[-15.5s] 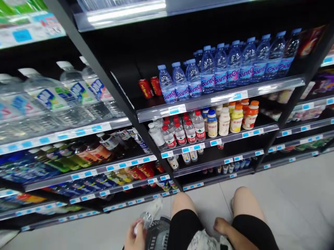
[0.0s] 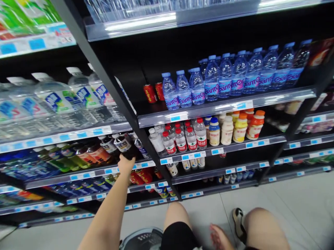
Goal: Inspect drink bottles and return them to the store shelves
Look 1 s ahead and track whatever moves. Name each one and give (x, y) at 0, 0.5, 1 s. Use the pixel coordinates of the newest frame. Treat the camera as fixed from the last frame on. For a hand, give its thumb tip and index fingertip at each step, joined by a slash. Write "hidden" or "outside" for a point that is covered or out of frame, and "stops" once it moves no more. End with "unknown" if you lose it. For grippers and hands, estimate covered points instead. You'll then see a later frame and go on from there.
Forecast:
left hand: (136, 157)/(124, 154) (177, 220)/(171, 207) (187, 230)/(188, 220)
right hand: (211, 224)/(212, 232) (208, 243)/(212, 244) (209, 247)/(212, 249)

